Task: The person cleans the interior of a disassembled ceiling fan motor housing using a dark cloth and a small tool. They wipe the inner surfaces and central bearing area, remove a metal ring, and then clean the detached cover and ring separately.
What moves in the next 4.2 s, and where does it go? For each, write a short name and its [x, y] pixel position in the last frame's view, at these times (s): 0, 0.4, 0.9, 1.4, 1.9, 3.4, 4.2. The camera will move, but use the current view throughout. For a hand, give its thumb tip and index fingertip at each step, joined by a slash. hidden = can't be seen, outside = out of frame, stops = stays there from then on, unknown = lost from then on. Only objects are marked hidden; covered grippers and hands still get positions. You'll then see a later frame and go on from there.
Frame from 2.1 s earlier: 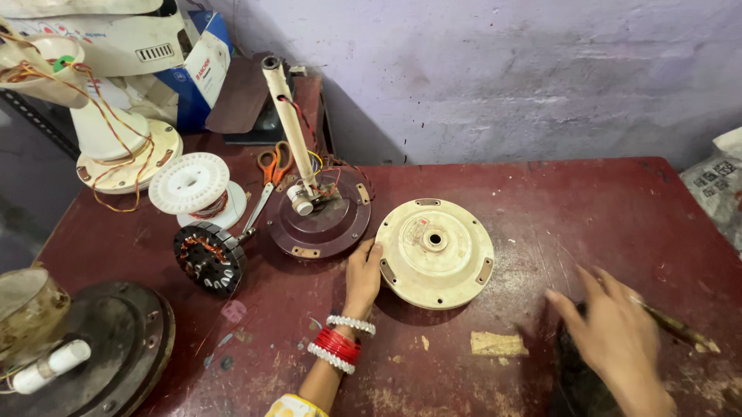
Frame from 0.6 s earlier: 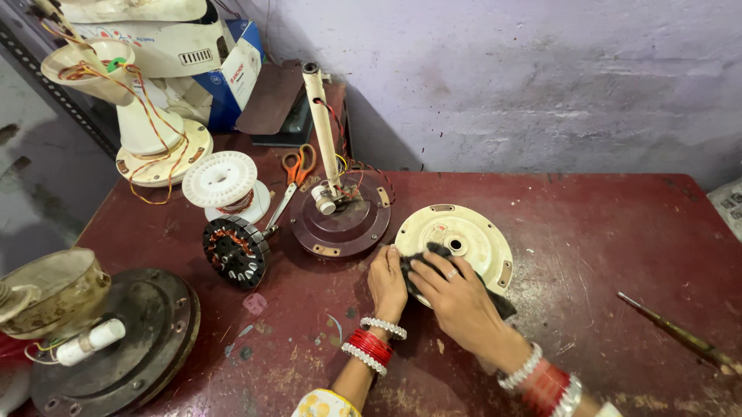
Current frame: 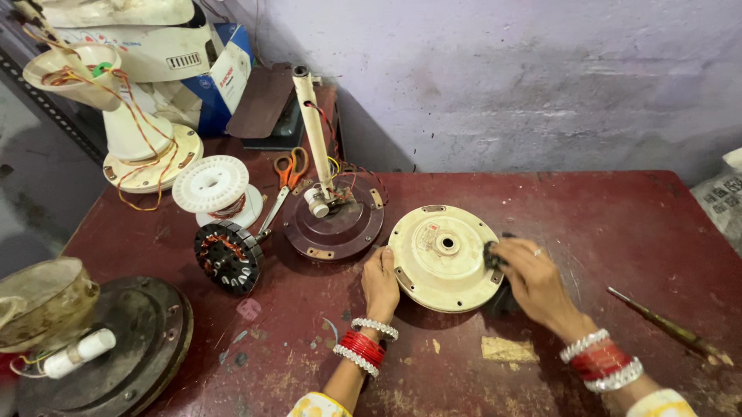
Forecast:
dark cleaning cloth: [496, 264] [443, 208] [430, 213] [489, 255] [404, 280] [521, 330] [521, 330]
thin screwdriver with olive handle: [669, 327] [669, 327] [669, 327] [669, 327] [669, 327] [641, 298] [537, 318]
right hand: [502, 264]/[492, 250] [443, 208]/[433, 197] [415, 213]/[413, 206] [500, 272]/[496, 245] [418, 288]/[407, 273] [630, 296]/[634, 292] [516, 308]/[520, 302]

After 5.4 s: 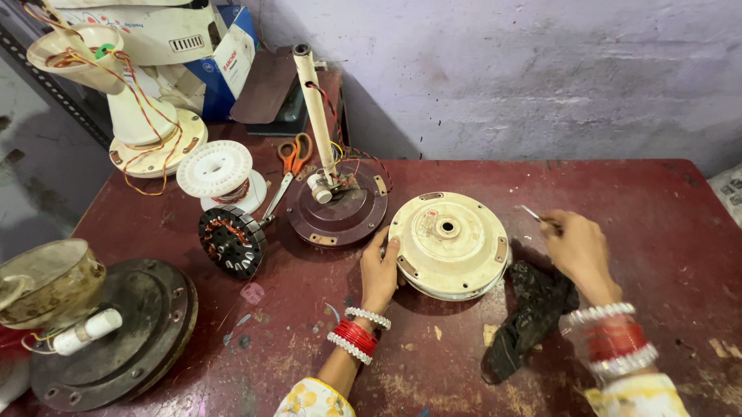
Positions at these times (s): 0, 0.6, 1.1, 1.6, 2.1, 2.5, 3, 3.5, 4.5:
cream fan motor cover: [448, 240] [449, 241] [464, 231] [572, 206] [597, 239] [591, 236] stops
thin screwdriver with olive handle: [552, 226] hidden hidden [515, 230] stops
white cylindrical capacitor with wires: hidden hidden hidden [459, 261] [459, 261] [459, 261] [458, 261] [454, 230] [431, 232]
left hand: [395, 239]/[396, 227] [401, 239]/[388, 228] [413, 230]/[404, 216] [399, 255]/[386, 236] [400, 253]/[390, 237] [396, 250]/[393, 237] [394, 251]/[391, 239] [460, 279]/[439, 216] [424, 239]/[429, 232]
right hand: [544, 224]/[543, 215] [499, 225]/[503, 219] [519, 212]/[513, 207] [636, 231]/[629, 227] [656, 260]/[661, 261] [528, 237]/[529, 220] [467, 267]/[454, 245] [465, 228]/[460, 209] [514, 320]/[516, 302]

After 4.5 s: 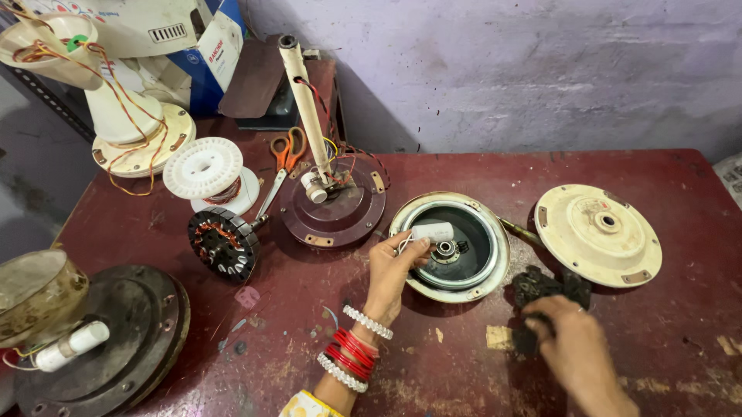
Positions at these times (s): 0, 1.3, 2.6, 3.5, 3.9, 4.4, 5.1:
dark cleaning cloth: [543, 299] [477, 262] [459, 263] [458, 276] [505, 253] [563, 280] [560, 288]
white cylindrical capacitor with wires: [432, 233] [461, 260] [449, 241] [442, 244] [454, 251] [544, 268] [550, 286]
left hand: [425, 241]/[429, 233] [459, 275]/[460, 243] [391, 221]/[425, 225] [427, 241]/[428, 232] [433, 244]/[434, 236] [443, 263]/[439, 244] [463, 248]/[459, 245]
right hand: [519, 323]/[521, 304] [469, 231]/[457, 251] [466, 233]/[455, 231] [453, 244]/[457, 227] [474, 247]/[489, 236] [535, 288]/[559, 270] [560, 271]/[569, 265]

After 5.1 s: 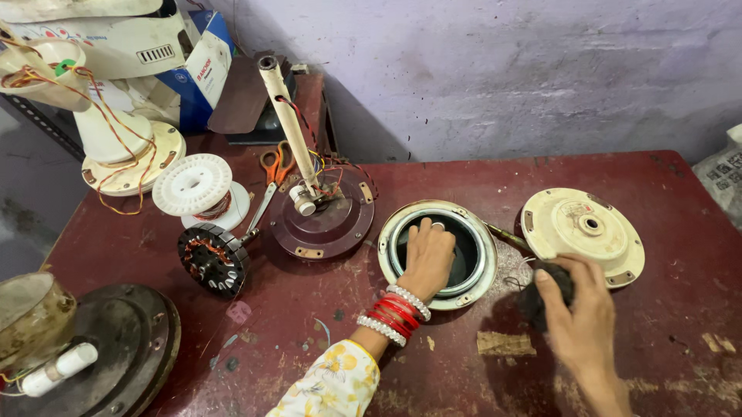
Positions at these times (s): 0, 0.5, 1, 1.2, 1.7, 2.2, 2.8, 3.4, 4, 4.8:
dark cleaning cloth: [545, 292] [464, 275] [471, 276] [463, 271] [472, 290] [443, 287] [464, 281] [467, 276] [457, 273] [512, 284]
white cylindrical capacitor with wires: [531, 291] [533, 308] stops
small dark metal ring: [448, 257] [448, 262] [451, 260] [443, 265] [454, 267] [427, 257] [437, 257] [433, 249] [434, 255] [479, 312]
left hand: [450, 255]/[446, 252] [454, 259]/[452, 243] [454, 269]/[449, 250] [443, 273]/[442, 253] [457, 272]/[450, 254] [415, 271]/[425, 252] [438, 267]/[436, 246] [434, 252]/[438, 248] [430, 249]/[441, 259] [481, 308]/[481, 304]
right hand: [544, 275]/[553, 268] [462, 248]/[462, 236] [464, 244]/[457, 249] [450, 257]/[456, 246] [462, 248]/[455, 253] [446, 257]/[434, 243] [458, 250]/[446, 242] [472, 238]/[458, 237] [442, 251]/[440, 244] [521, 244]/[517, 240]

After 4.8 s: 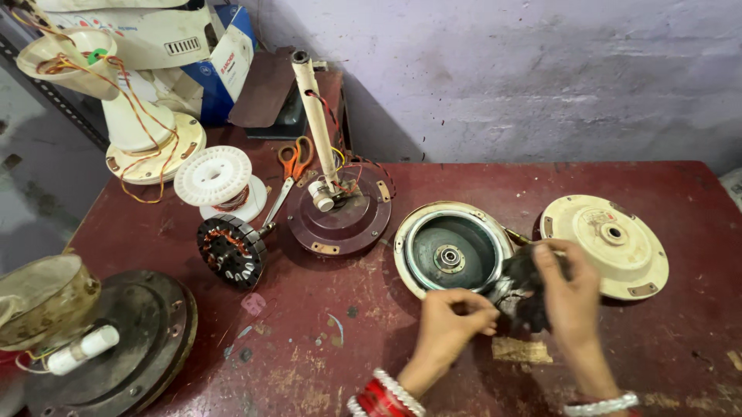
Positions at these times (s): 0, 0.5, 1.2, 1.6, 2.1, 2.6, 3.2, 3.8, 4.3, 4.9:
dark cleaning cloth: [527, 290] [515, 367] [459, 251] [433, 261] [473, 268] [443, 260] [440, 262] [427, 258] [446, 230] [447, 267]
small dark metal ring: [492, 316] [473, 308] [499, 310] stops
left hand: [494, 312]/[494, 308] [465, 310]/[472, 301] [407, 249]/[396, 243] [410, 251]/[404, 239] [409, 250]/[400, 241] stops
right hand: [538, 249]/[533, 245] [506, 383]/[504, 345] [462, 251]/[458, 235] [428, 243]/[424, 232] [483, 269]/[463, 267] [456, 244]/[452, 243] [431, 253]/[423, 246] [424, 267]/[415, 259] [460, 238]/[453, 232] [455, 267]/[463, 257]

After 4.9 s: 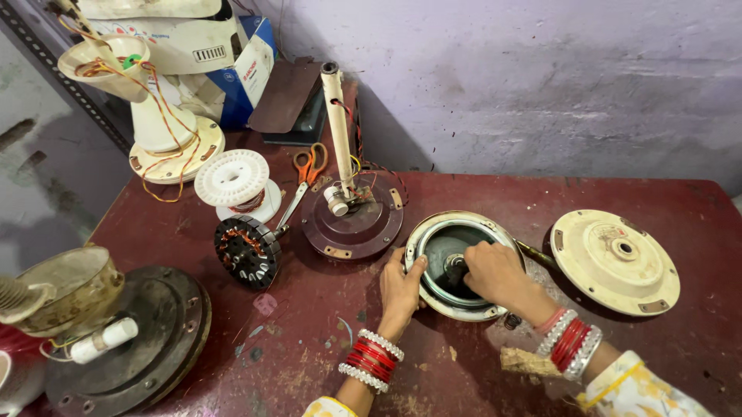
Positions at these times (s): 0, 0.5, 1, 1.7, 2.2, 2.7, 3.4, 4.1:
dark cleaning cloth: [461, 276] [450, 270] [456, 264] [462, 286] [449, 262] [456, 273] [582, 294] [592, 310]
right hand: [470, 276]/[478, 266] [444, 254]/[439, 248] [457, 262]/[460, 242] [464, 290]/[447, 284] [461, 259]/[442, 248] [468, 277]/[473, 272] [566, 266]/[559, 264] [540, 256]/[548, 249]

